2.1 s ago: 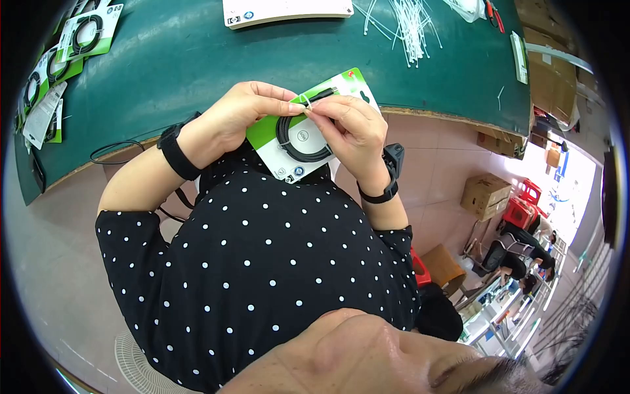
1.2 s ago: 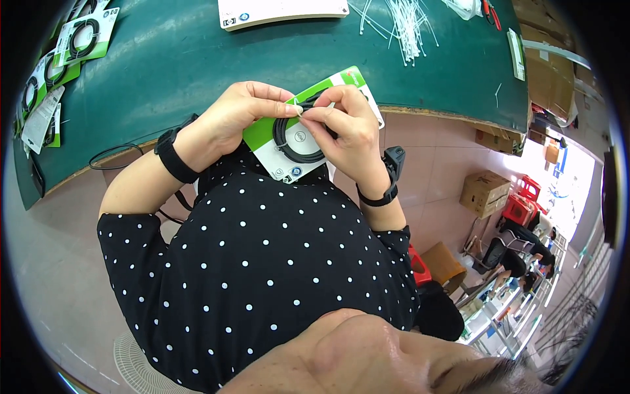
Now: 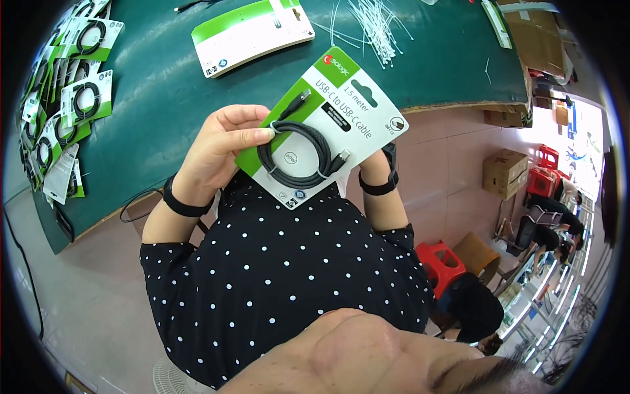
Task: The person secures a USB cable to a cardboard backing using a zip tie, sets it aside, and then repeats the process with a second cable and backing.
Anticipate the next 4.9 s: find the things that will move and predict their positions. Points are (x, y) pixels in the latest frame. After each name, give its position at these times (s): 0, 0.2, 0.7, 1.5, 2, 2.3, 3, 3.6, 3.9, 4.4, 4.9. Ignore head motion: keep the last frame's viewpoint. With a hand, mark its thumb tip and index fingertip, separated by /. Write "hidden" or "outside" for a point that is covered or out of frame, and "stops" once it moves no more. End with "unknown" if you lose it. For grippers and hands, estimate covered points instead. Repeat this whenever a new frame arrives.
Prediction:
green and white cardboard backing: (321, 128) (323, 131) (315, 121) (292, 79) (272, 86) (271, 85) (270, 83) (256, 106) (257, 129) (286, 189) (286, 224)
coiled black USB cable: (295, 154) (301, 152) (297, 138) (291, 96) (279, 103) (278, 103) (279, 108) (268, 130) (268, 145) hidden hidden
white zip tie: (275, 128) (283, 126) (275, 115) (264, 89) (250, 105) (251, 106) (250, 113) (248, 107) (247, 104) (259, 135) (266, 173)
white zip tie: hidden hidden hidden hidden hidden hidden hidden (335, 21) (326, 28) (356, 45) (310, 138)
left hand: (265, 133)/(271, 114) (272, 131)/(277, 113) (268, 125)/(273, 110) (259, 95)/(264, 87) (273, 119)/(278, 108) (269, 116)/(274, 104) (277, 126)/(276, 105) (265, 148)/(264, 126) (268, 156)/(269, 137) (278, 173)/(283, 153) (281, 198)/(291, 180)
right hand: (320, 126)/(312, 96) (334, 125)/(316, 93) (308, 135)/(302, 102) (301, 128)/(297, 118) (296, 133)/(292, 121) (292, 137)/(287, 122) (294, 119)/(300, 96) (331, 40)/(337, 37) (334, 41)/(341, 41) (352, 69)/(346, 58) (332, 119)/(318, 116)

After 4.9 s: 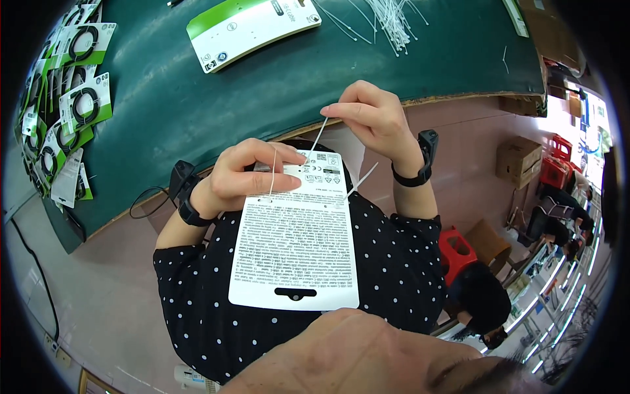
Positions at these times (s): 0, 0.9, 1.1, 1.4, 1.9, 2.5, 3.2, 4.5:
green and white cardboard backing: (295, 227) (283, 235) (280, 236) (279, 234) (254, 80) (276, 72) (326, 159) (273, 83)
coiled black USB cable: hidden hidden hidden hidden (268, 105) (285, 101) hidden (282, 92)
white zip tie: (273, 173) (265, 170) (262, 169) (262, 164) (237, 112) (256, 111) (270, 133) (254, 94)
white zip tie: (319, 134) (317, 140) (317, 140) (316, 139) (308, 136) (297, 133) hidden (297, 114)
left hand: (289, 199)/(299, 182) (288, 192)/(293, 187) (288, 192)/(292, 187) (287, 196)/(297, 182) (267, 131)/(271, 107) (283, 123)/(279, 102) (280, 137)/(280, 120) (278, 106)/(282, 104)
right hand: (342, 112)/(327, 110) (342, 117)/(326, 116) (342, 117)/(326, 116) (339, 117)/(322, 117) (314, 133)/(308, 124) (316, 116)/(318, 106) (348, 166)/(337, 140) (305, 122)/(305, 113)

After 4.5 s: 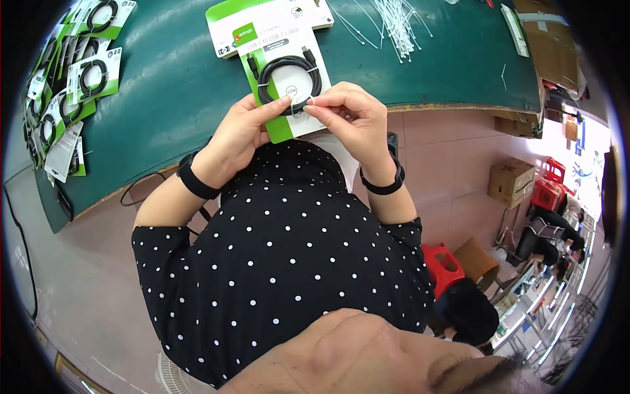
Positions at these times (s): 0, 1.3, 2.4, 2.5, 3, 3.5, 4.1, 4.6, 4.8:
green and white cardboard backing: (282, 75) (286, 73) (288, 74) (289, 73) (290, 74) (299, 81) (294, 81) (286, 76) (296, 83)
coiled black USB cable: (289, 85) (292, 86) (296, 85) (297, 85) (291, 81) (298, 89) (291, 91) (288, 88) (296, 97)
white zip tie: (304, 103) (303, 106) (304, 108) (304, 107) (295, 103) (299, 116) (292, 119) (290, 114) (295, 123)
right hand: (309, 113)/(311, 104) (307, 112)/(313, 107) (309, 119)/(315, 116) (309, 118)/(315, 115) (324, 114)/(332, 95) (312, 131)/(315, 108) (321, 122)/(326, 112) (317, 148)/(313, 134) (325, 148)/(322, 137)

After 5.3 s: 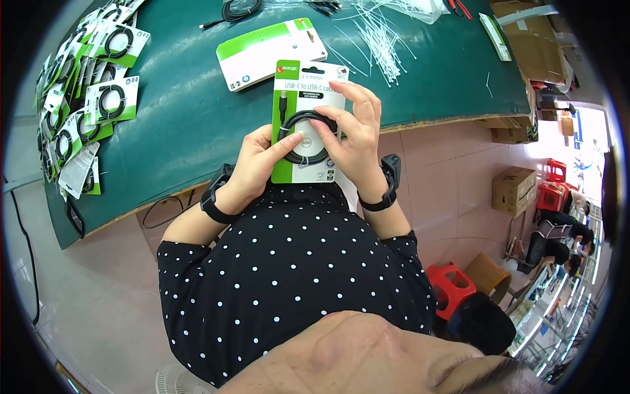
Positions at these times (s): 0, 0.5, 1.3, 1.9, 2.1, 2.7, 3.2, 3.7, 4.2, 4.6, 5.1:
green and white cardboard backing: (308, 120) (262, 93) (260, 101) (271, 127) (283, 137) (277, 135) (277, 135) (256, 103) (262, 105) (262, 105) (266, 108)
coiled black USB cable: (306, 137) (267, 110) (267, 118) (275, 139) (280, 153) (274, 150) (273, 151) (258, 119) (265, 122) stops
white zip tie: (285, 128) (241, 110) (238, 120) (251, 136) (265, 145) (262, 148) (260, 151) (234, 117) (240, 120) (242, 123) (242, 113)
white zip tie: (304, 161) (273, 132) (272, 141) (280, 161) (280, 176) (272, 174) (274, 175) (261, 143) (268, 145) (269, 146) (259, 143)
left hand: (298, 139)/(301, 133) (255, 109)/(263, 104) (250, 125)/(257, 117) (258, 147)/(263, 138) (268, 159)/(269, 150) (265, 158)/(256, 155) (266, 157)/(258, 154) (239, 119)/(246, 114) (248, 128)/(251, 119) (249, 126)/(252, 118) (249, 125)/(241, 111)
right hand: (320, 120)/(323, 108) (303, 104)/(319, 84) (279, 119)/(277, 115) (301, 93)/(314, 79) (271, 116)/(275, 105) (259, 116)/(271, 120) (258, 121)/(270, 126) (270, 111)/(271, 102) (297, 87)/(299, 81) (284, 97)/(295, 98) (282, 98)/(295, 104)

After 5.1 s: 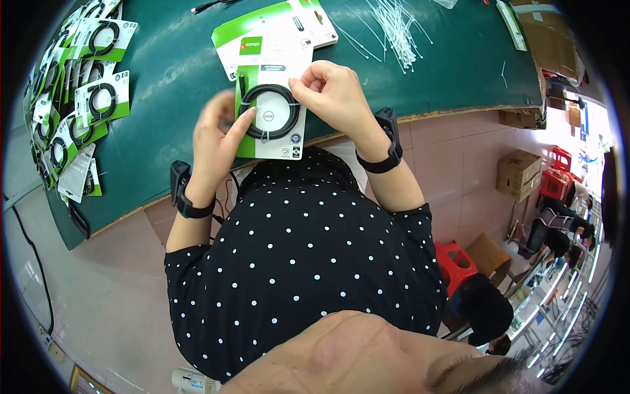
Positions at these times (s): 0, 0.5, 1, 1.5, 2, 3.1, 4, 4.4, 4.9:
green and white cardboard backing: (272, 97) (270, 96) (280, 131) (285, 140) (286, 141) (288, 142) (280, 120) (280, 122) (282, 117)
coiled black USB cable: (270, 111) (267, 110) (265, 141) (274, 144) (273, 147) (275, 150) (271, 133) (272, 137) (275, 130)
white zip tie: (245, 103) hidden hidden hidden hidden hidden (254, 119) stops
left hand: (254, 116)/(244, 99) (284, 124)/(280, 89) (282, 161)/(286, 122) (283, 165)/(294, 133) (282, 169)/(293, 141) (295, 168)/(296, 144) (276, 163)/(276, 149) (275, 168)/(277, 154) (280, 160)/(280, 146)
right hand: (289, 86)/(304, 92) (298, 90)/(301, 85) (304, 142)/(297, 130) (310, 154)/(307, 143) (312, 154)/(308, 143) (311, 154)/(306, 145) (313, 129)/(305, 123) (314, 136)/(309, 129) (298, 155)/(296, 142)

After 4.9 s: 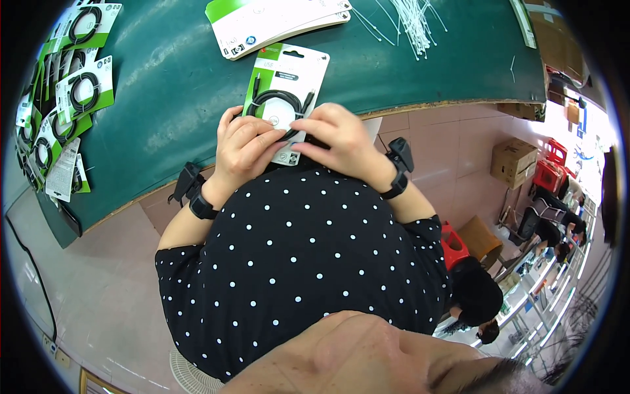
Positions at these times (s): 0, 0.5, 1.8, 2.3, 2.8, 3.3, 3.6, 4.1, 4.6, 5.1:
green and white cardboard backing: (283, 100) (288, 100) (282, 108) (265, 105) (268, 112) (268, 108) (269, 101) (249, 77) (244, 65) (217, 73)
coiled black USB cable: (276, 115) (287, 115) (284, 120) (270, 121) (281, 136) (278, 131) (278, 127) (260, 100) (253, 83) (228, 89)
white zip tie: (254, 103) (263, 107) (258, 115) hidden hidden hidden hidden (229, 112) (222, 87) (199, 98)
white zip tie: hidden hidden (288, 144) (277, 147) (291, 159) (289, 153) (291, 147) (275, 123) (261, 110) (241, 115)
left hand: (281, 147)/(281, 133) (282, 143)/(284, 131) (264, 115)/(235, 82) (253, 96)/(265, 88) (256, 113)/(267, 100) (260, 108)/(268, 94) (265, 100)/(273, 84) (233, 75)/(242, 56) (230, 113)/(213, 80) (214, 116)/(210, 89)
right hand: (301, 142)/(300, 128) (308, 136)/(308, 125) (306, 148)/(299, 136) (299, 147)/(289, 139) (312, 156)/(303, 152) (294, 110)/(285, 102) (294, 106)/(284, 95) (291, 107)/(288, 98) (284, 97)/(283, 91) (262, 103)/(259, 96)

